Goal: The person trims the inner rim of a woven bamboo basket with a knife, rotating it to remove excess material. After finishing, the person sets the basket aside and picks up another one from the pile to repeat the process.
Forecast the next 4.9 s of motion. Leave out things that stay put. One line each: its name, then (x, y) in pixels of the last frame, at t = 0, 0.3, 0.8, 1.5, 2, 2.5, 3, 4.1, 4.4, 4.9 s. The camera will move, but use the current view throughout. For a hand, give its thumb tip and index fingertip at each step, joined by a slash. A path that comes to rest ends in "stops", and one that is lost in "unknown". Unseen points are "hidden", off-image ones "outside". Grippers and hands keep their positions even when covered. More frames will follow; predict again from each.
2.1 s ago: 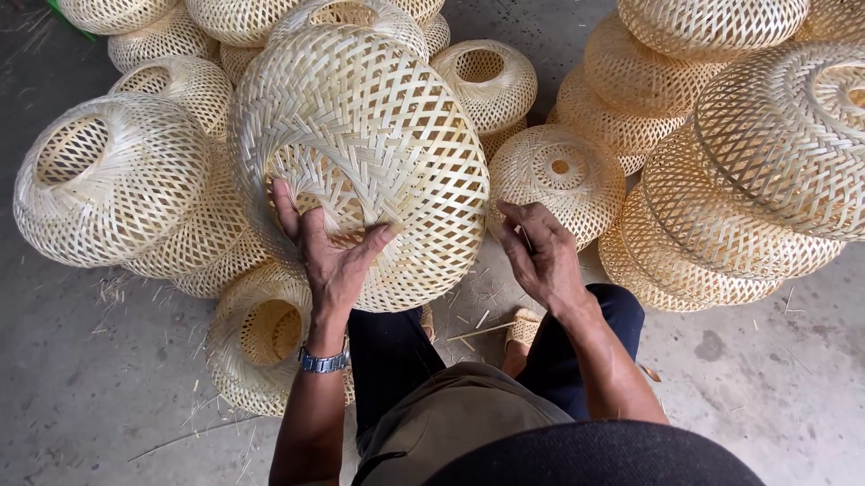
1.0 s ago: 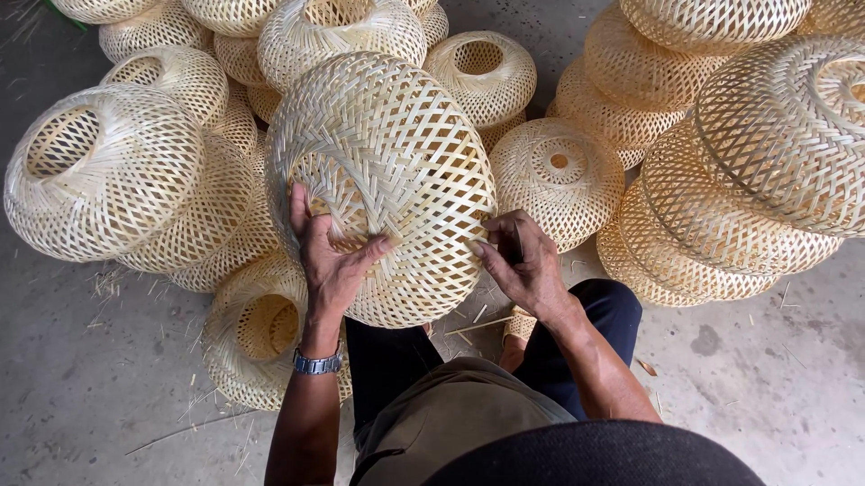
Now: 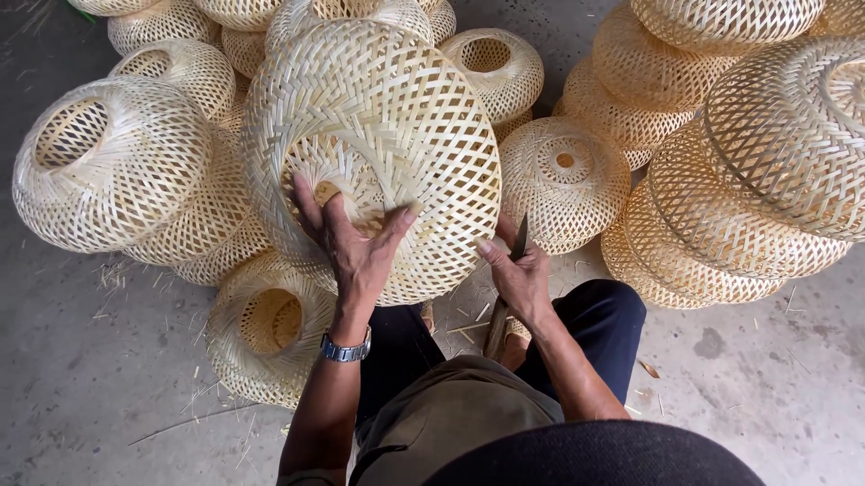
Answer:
woven bamboo basket: (372, 162) (373, 159) (380, 150) (364, 154) (389, 148) (363, 161) (370, 150) (349, 163) stops
knife with wooden handle: (507, 286) (510, 293) (510, 301) (516, 308) (514, 296) (513, 323) (516, 319) (514, 248) (494, 232) (490, 228)
left hand: (413, 215)/(350, 194) (405, 228)/(348, 206) (438, 230)/(363, 203) (434, 243)/(367, 212) (459, 248)/(386, 213) (440, 244)/(373, 217) (440, 249)/(384, 217) (448, 263)/(375, 237) (450, 262)/(381, 239) (452, 265)/(385, 243)
right hand: (481, 246)/(489, 212) (482, 255)/(486, 226) (476, 268)/(494, 219) (513, 257)/(499, 251) (498, 256)/(498, 233) (511, 272)/(498, 274) (521, 262)/(503, 262) (502, 246)/(519, 207) (475, 241)/(513, 180) (472, 239)/(507, 177)

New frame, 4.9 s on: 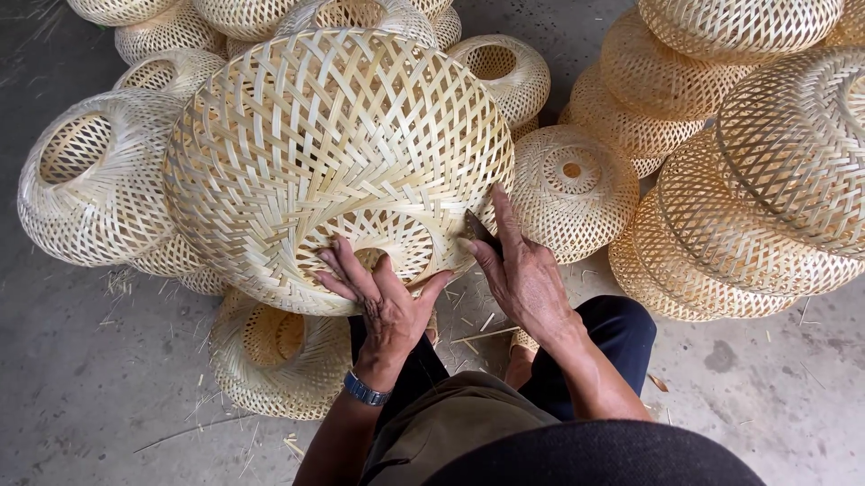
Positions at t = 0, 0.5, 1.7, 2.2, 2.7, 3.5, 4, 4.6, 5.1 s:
woven bamboo basket: (339, 171) (355, 187) (373, 150) (393, 174) (389, 170) (385, 187) (366, 204) (377, 166) (395, 157)
knife with wooden handle: (488, 238) (483, 244) (597, 243) (584, 256) (565, 259) (504, 219) (554, 160) (525, 302) (527, 352)
left hand: (451, 273)/(382, 253) (456, 281)/(394, 256) (444, 288)/(393, 244) (439, 297)/(393, 243) (444, 286)/(394, 233) (479, 252)/(409, 217) (449, 258)/(381, 226) (451, 241)/(392, 225) (460, 243)/(418, 217)
right hand: (470, 249)/(505, 185) (466, 243)/(474, 203) (507, 258)/(483, 193) (487, 261)/(459, 225) (482, 244)/(463, 199) (471, 190)/(476, 153) (522, 142)/(515, 118) (513, 235)/(499, 238) (512, 318)/(512, 329)

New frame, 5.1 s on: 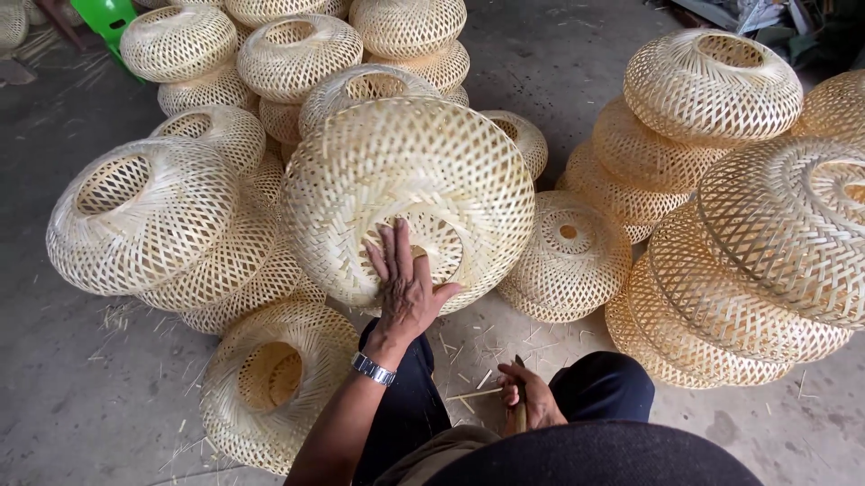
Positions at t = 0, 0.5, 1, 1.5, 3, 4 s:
woven bamboo basket: (407, 205) (451, 209) (519, 241) (454, 244) (503, 231) (556, 201)
knife with wooden handle: (519, 402) (526, 386) (524, 375) (574, 364) (530, 345) (526, 333)
left hand: (460, 286)/(423, 259) (481, 301)/(466, 257) (503, 280)/(477, 235) (449, 283)/(433, 252) (521, 245)/(497, 210) (446, 270)/(430, 264)
right hand: (506, 367)/(505, 378) (521, 352)/(504, 348) (540, 322)/(516, 328) (578, 328)/(571, 306) (534, 293)/(533, 298) (532, 282)/(539, 282)

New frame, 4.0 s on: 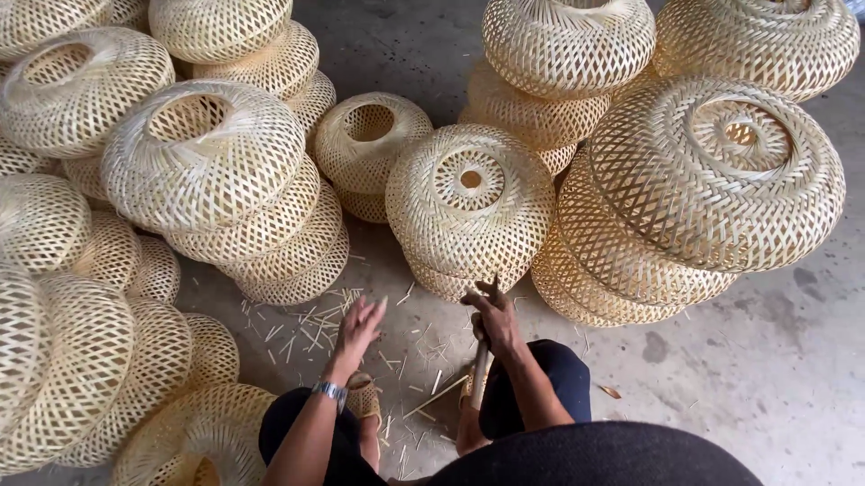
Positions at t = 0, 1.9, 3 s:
knife with wooden handle: (484, 344) hidden (547, 323)
woven bamboo basket: (373, 142) (384, 71) outside
left hand: (377, 305)/(361, 294) (400, 132)/(388, 81) outside/(126, 483)
right hand: (476, 289)/(484, 281) (538, 347)/(534, 340) (517, 308)/(517, 301)

